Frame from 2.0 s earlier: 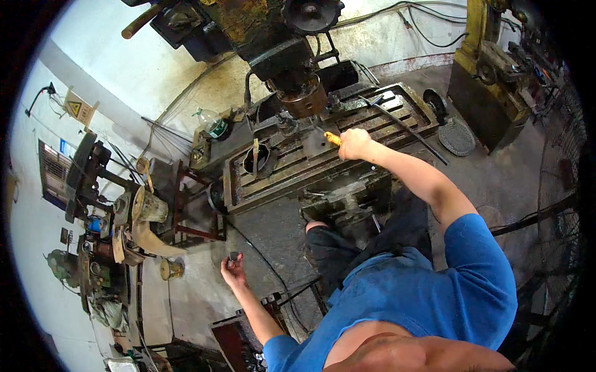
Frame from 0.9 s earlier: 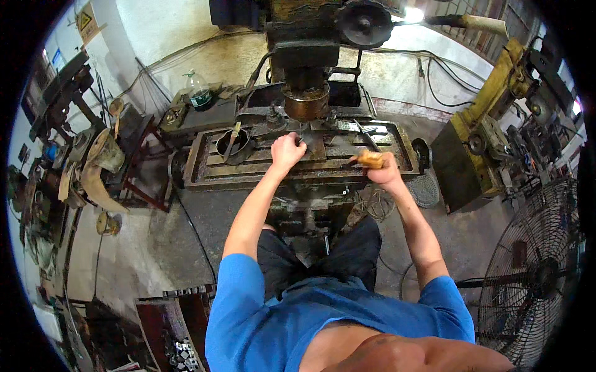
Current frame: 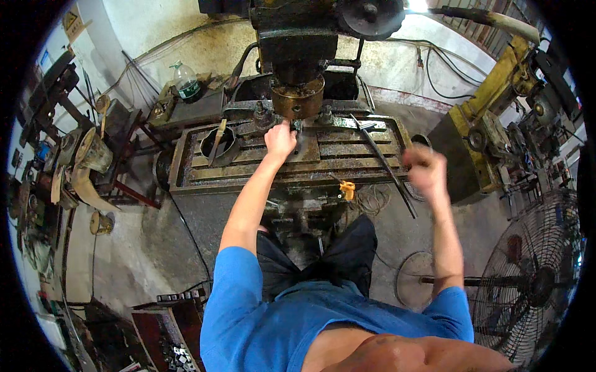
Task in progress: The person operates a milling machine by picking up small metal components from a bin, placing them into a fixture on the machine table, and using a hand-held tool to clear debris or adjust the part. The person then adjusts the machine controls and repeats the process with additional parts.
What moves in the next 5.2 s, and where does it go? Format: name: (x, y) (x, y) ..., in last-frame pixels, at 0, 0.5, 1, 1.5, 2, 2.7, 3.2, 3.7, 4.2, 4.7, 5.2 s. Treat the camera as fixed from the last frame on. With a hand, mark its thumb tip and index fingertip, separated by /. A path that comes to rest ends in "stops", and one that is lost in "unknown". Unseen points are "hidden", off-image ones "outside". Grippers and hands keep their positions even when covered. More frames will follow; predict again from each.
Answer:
wooden-handled oil brush: (218, 140) (218, 140) (218, 140) (216, 142) (204, 146) (192, 169) (274, 130) (272, 136) (217, 143) (216, 147) (216, 147)
long feed lever with pale grip: (492, 19) (488, 81) (463, 98) (463, 92) (465, 91) (464, 92) (465, 100) (458, 107) (452, 112) (461, 98) (464, 81)
left hand: (294, 133)/(288, 127) (298, 131)/(288, 129) (286, 132)/(278, 126) (216, 156)/(211, 146) (198, 154)/(200, 149) (178, 176)/(177, 176) (267, 131)/(265, 132) (260, 141)/(260, 140) (220, 160)/(214, 151) (156, 244)/(147, 239) (167, 354)/(163, 358)
right hand: (414, 167)/(410, 152) (531, 130)/(512, 92) (481, 142)/(479, 120) (485, 139)/(483, 115) (486, 139)/(486, 115) (486, 142)/(483, 120) (484, 144)/(479, 128) (477, 153)/(470, 136) (464, 160)/(462, 145) (475, 142)/(470, 127) (481, 117)/(478, 118)

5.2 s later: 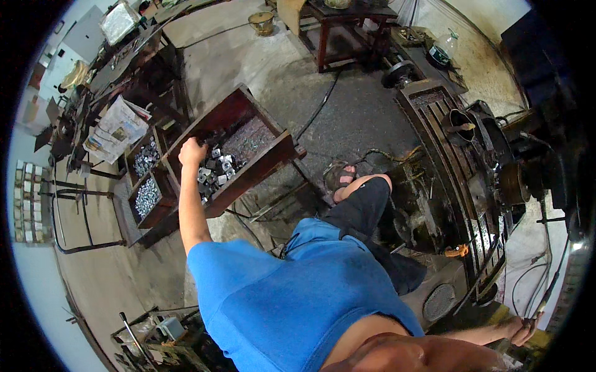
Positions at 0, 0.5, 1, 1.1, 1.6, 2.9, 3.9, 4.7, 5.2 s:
yellow air blow gun: (457, 251) (457, 251) (457, 251) (457, 251) (450, 241) (460, 247) stops
long feed lever with pale grip: (543, 303) (547, 315) hidden hidden hidden hidden hidden hidden (552, 307)
small square metal block: hidden hidden hidden hidden (309, 90) (452, 179) (485, 188) (486, 185) (484, 182)
left hand: (204, 144)/(195, 140) (208, 139)/(208, 139) (198, 141)/(193, 132) (200, 135)/(192, 126) (302, 84)/(306, 81) (459, 182)/(454, 178) (482, 187)/(486, 185) (482, 188)/(483, 177) (481, 186)/(477, 177)

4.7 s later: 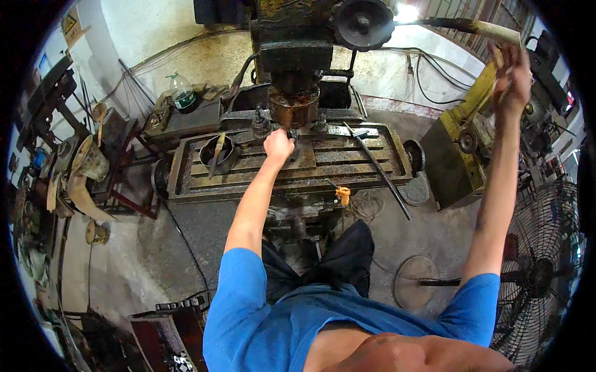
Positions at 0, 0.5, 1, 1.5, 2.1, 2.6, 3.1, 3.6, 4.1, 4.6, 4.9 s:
wooden-handled oil brush: (216, 154) (216, 154) (216, 154) (216, 154) (213, 151) (278, 138) (272, 144) (218, 145) (215, 155) stops
long feed lever with pale grip: (480, 27) (458, 101) (464, 88) (453, 109) (453, 100) (453, 108) (444, 116) (438, 121) (447, 109) (460, 89) (474, 76)
left hand: (293, 141)/(283, 134) (292, 141)/(281, 141) (291, 139)/(280, 141) (292, 141)/(280, 141) (212, 165)/(206, 157) (274, 139)/(272, 137) (264, 151)/(263, 149) (215, 158)/(210, 150) (175, 207)/(163, 199) (167, 365)/(161, 363) (168, 355)/(165, 356)
right hand: (510, 65)/(505, 35) (486, 139)/(477, 119) (489, 121)/(483, 108) (470, 144)/(469, 130) (472, 136)/(471, 117) (470, 143)/(469, 126) (460, 152)/(458, 137) (450, 159)/(449, 147) (460, 141)/(456, 125) (479, 105)/(477, 102) (501, 93)/(490, 79)

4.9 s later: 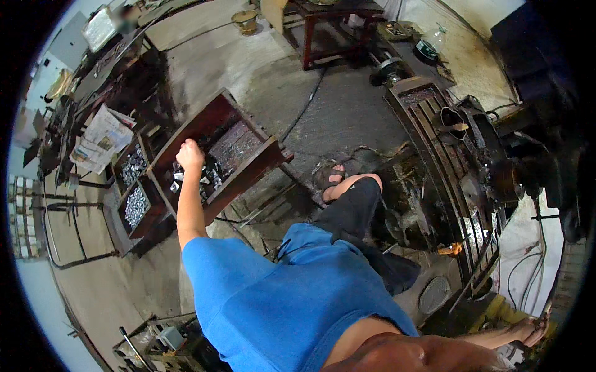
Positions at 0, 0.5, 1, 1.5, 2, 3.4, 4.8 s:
yellow air blow gun: (451, 249) (451, 249) (444, 240) (471, 249) (475, 208) (451, 246) (451, 247)
long feed lever with pale grip: (547, 307) hidden hidden hidden hidden hidden (529, 299)
small square metal block: hidden hidden (256, 78) (333, 107) (323, 101) (473, 183) (475, 177)
left hand: (195, 149)/(191, 146) (191, 151)/(184, 137) (249, 73)/(257, 73) (333, 95)/(334, 105) (320, 93)/(326, 98) (468, 184)/(472, 180) (472, 181)/(469, 171)

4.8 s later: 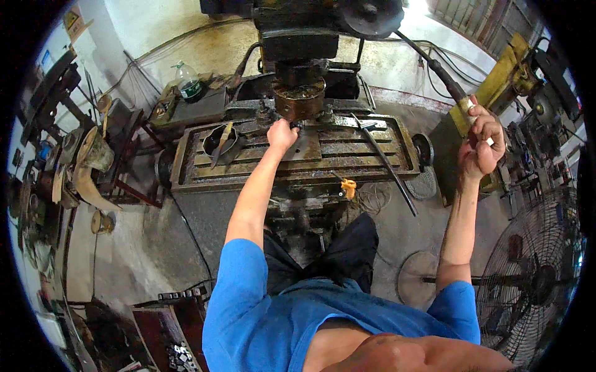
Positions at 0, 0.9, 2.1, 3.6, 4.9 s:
wooden-handled oil brush: (222, 143) (271, 132) (288, 144) (292, 135) (226, 136)
long feed lever with pale grip: (464, 102) (462, 98) (444, 112) (474, 85) (498, 22)
left hand: (298, 130)/(287, 129) (258, 144)/(259, 140) (275, 155)/(275, 150) (279, 145)/(278, 140) (225, 152)/(213, 143)
right hand: (484, 139)/(482, 139) (481, 137)/(482, 135) (460, 152)/(459, 150) (504, 95)/(494, 111) (345, 198)/(344, 192)

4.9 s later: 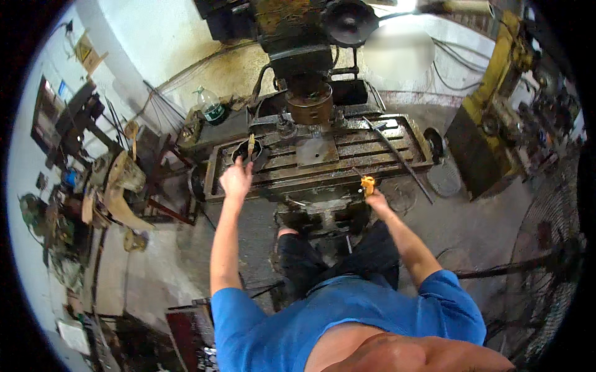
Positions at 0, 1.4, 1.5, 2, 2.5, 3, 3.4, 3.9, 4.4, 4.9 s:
yellow air blow gun: (368, 184) (308, 223) (312, 222) (325, 235) (314, 217) (321, 225) (317, 234) (258, 242) (300, 208) (303, 205)
small square metal block: hidden (276, 210) (278, 207) (203, 277) hidden hidden hidden hidden hidden hidden
small square metal block: hidden hidden hidden hidden hidden hidden (183, 342) (203, 244) (255, 195) (265, 183)
left hand: (250, 165)/(238, 158) (273, 196)/(274, 201) (274, 194)/(276, 199) (208, 279)/(209, 276) (202, 355)/(198, 357) (203, 342)/(201, 345) (182, 347)/(186, 343) (200, 249)/(202, 238) (247, 189)/(255, 185) (269, 180)/(270, 178)
right hand: (365, 198)/(365, 193) (327, 234)/(329, 224) (330, 236)/(331, 226) (342, 249)/(333, 233) (332, 229)/(320, 218) (339, 237)/(324, 221) (334, 243)/(319, 229) (280, 250)/(279, 242) (321, 220)/(324, 214) (328, 217)/(330, 210)

